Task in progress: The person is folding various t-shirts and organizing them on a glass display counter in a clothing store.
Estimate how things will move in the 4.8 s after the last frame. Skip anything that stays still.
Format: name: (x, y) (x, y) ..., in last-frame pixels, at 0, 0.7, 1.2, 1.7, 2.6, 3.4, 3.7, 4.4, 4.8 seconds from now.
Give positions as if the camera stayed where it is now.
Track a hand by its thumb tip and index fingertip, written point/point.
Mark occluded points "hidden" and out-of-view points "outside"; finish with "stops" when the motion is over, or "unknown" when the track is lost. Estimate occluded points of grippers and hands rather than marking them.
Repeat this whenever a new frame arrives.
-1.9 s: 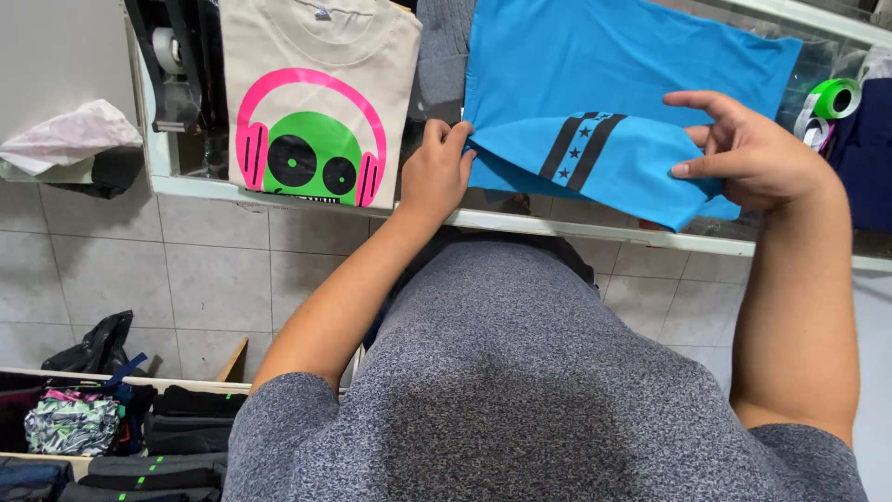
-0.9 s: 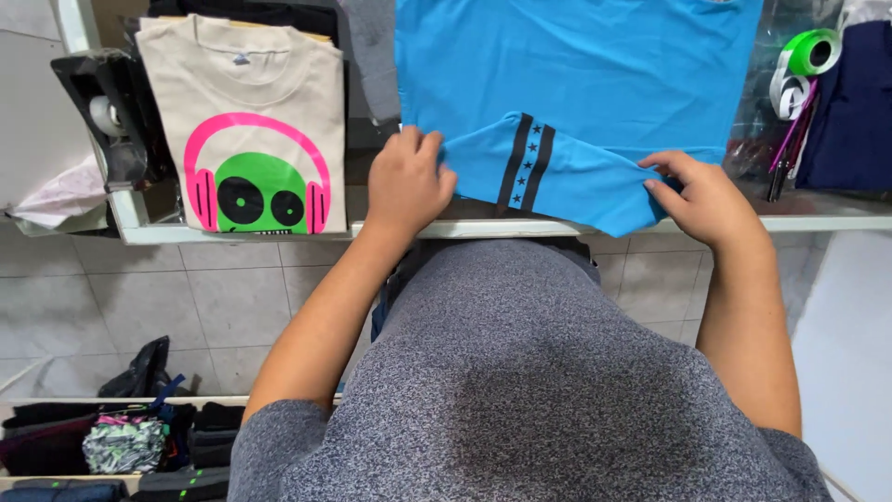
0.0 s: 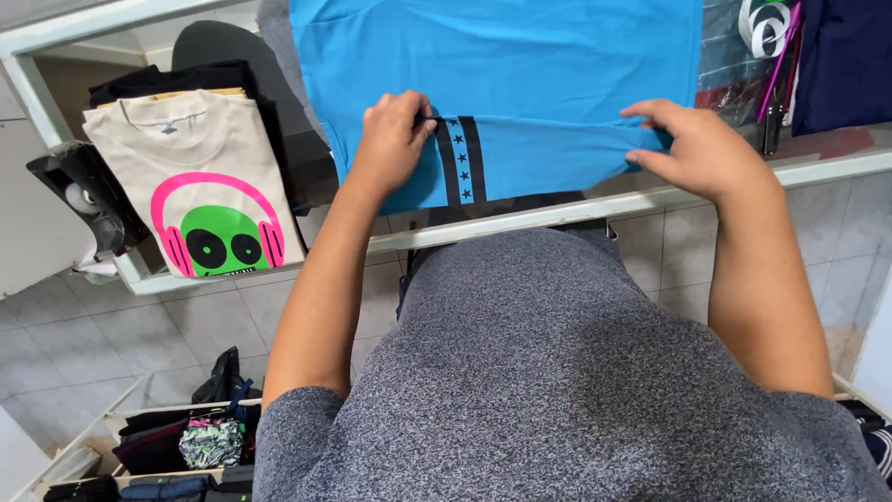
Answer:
blue long-sleeved shirt with black star stripes: (505, 81) (510, 76) (517, 82) (534, 102) (535, 99) (549, 88) (563, 99) (554, 142) (547, 150)
left hand: (430, 121)/(425, 124) (426, 116)/(421, 116) (500, 170)/(493, 130) (515, 197)/(511, 154) outside outside outside (327, 158)/(311, 147) (365, 183)/(334, 167)
right hand: (632, 160)/(625, 116) (655, 130)/(638, 103) (591, 145)/(593, 113) (600, 180)/(605, 130) outside (707, 5)/outside (721, 40)/(723, 24) (707, 117)/(699, 105) (649, 126)/(659, 104)

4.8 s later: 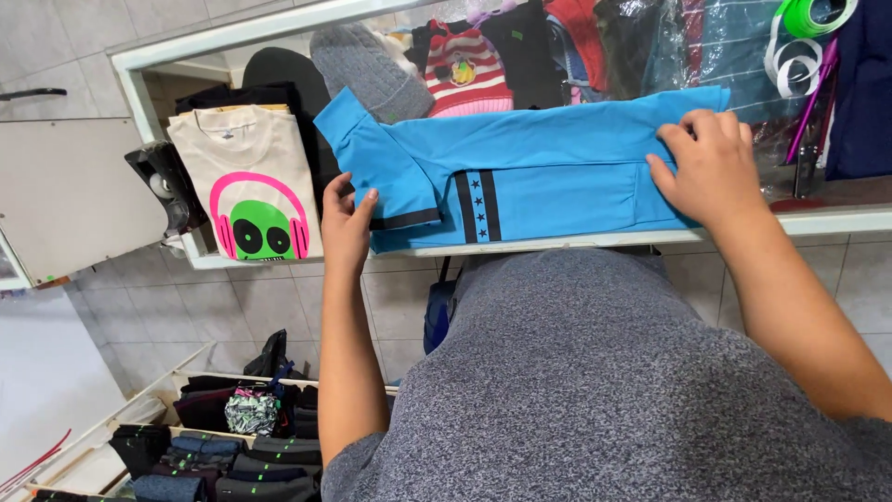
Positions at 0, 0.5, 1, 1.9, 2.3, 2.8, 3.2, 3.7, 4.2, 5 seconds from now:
blue long-sleeved shirt with black star stripes: (544, 174) (541, 176) (532, 178) (502, 178) (478, 187) (417, 201) (429, 200) (449, 197) stops
left hand: (372, 193)/(350, 177) (363, 201)/(350, 182) (523, 171)/(512, 122) (363, 191)/(335, 182) (357, 202)/(337, 187) (369, 295)/(380, 296) (368, 318)/(393, 307) (361, 212)/(366, 199) (348, 157)/(344, 137) (346, 140)/(347, 139)
right hand: (653, 158)/(666, 136) (675, 153)/(674, 153) (544, 173)/(556, 115) (589, 158)/(610, 131) (405, 181)/(404, 156) (405, 211)/(404, 183) (435, 281)/(435, 235) (431, 328)/(433, 281) (412, 360)/(403, 341) (444, 386)/(436, 368)

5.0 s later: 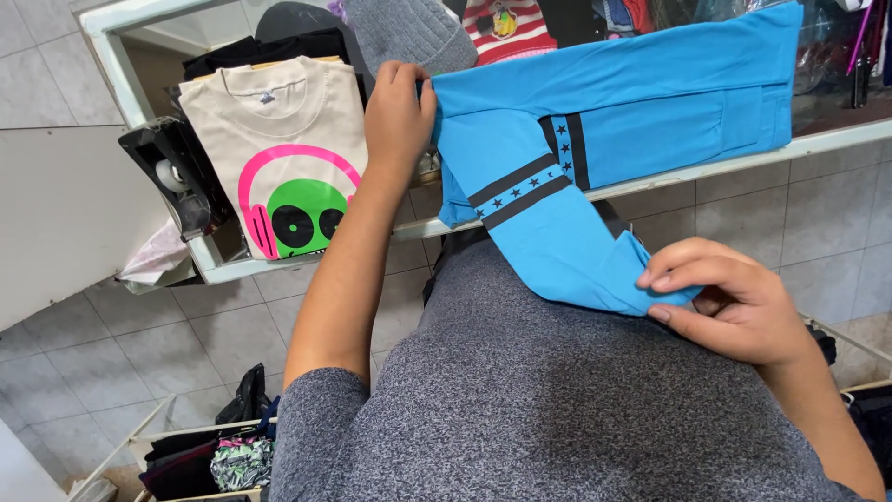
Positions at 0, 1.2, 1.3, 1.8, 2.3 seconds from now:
blue long-sleeved shirt with black star stripes: (606, 114) (611, 117) (612, 115) (614, 116) (627, 114)
left hand: (425, 83)/(424, 82) (430, 88)/(436, 76) (427, 89)/(441, 83) (425, 93)/(441, 95) (427, 96)/(440, 103)
right hand: (655, 316)/(658, 292) (644, 298)/(645, 293) (656, 287)/(661, 283) (757, 200)/(785, 197) (766, 131)/(790, 129)

